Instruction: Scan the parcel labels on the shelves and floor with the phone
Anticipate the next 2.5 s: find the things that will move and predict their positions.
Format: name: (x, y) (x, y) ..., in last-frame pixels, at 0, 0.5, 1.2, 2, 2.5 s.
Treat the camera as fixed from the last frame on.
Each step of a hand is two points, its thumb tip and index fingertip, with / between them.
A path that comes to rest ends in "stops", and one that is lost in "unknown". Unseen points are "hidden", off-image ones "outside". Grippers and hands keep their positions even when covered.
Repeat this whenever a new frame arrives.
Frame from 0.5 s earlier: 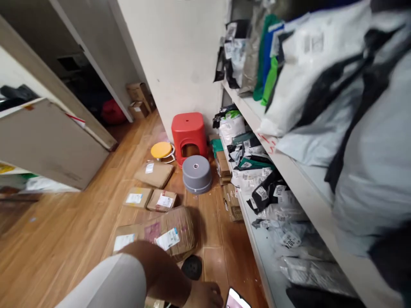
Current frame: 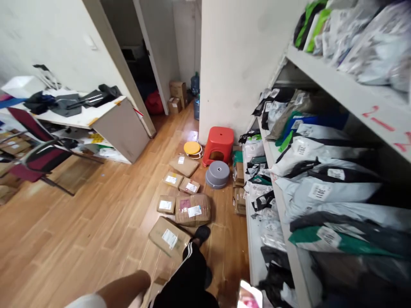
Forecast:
smartphone: hidden outside (141, 243) outside outside

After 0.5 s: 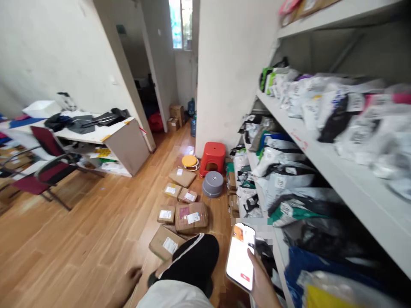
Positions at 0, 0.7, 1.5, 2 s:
smartphone: (241, 256) (172, 200) (94, 199) (38, 249)
left hand: (149, 264)/(147, 270) (163, 187)/(180, 193) (84, 194)/(121, 189) (18, 239)/(77, 235)
right hand: (246, 245)/(243, 236) (173, 195)/(185, 195) (77, 204)/(103, 199) (15, 258)/(49, 251)

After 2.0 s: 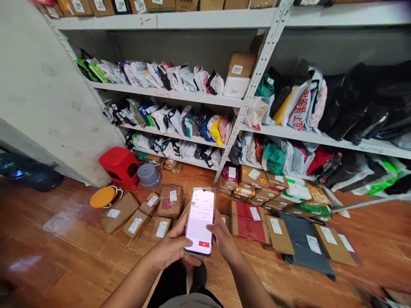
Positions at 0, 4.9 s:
smartphone: (200, 222) (182, 234)
right hand: (206, 225)/(202, 207) (180, 240)/(186, 229)

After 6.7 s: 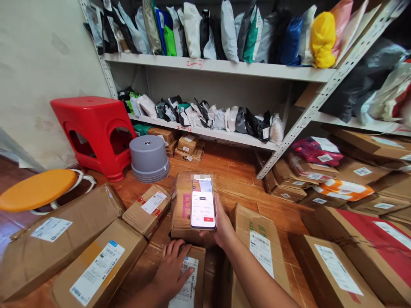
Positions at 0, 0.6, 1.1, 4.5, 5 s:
smartphone: (203, 202) (204, 198) (204, 201) (190, 261) (180, 281)
right hand: (212, 195)/(197, 195) (214, 190)/(198, 190) (212, 195)/(203, 189) outside/(194, 235) outside/(181, 252)

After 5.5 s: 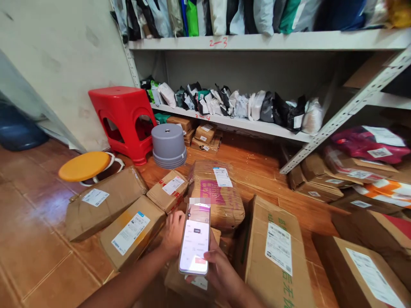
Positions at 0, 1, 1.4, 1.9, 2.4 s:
smartphone: (196, 238) (155, 205) (152, 193) stops
left hand: (181, 221)/(182, 214) (151, 188)/(149, 192) stops
right hand: (202, 257)/(199, 220) (156, 203)/(163, 198) (155, 188)/(160, 185) (155, 187)/(157, 186) (154, 194)/(163, 185)

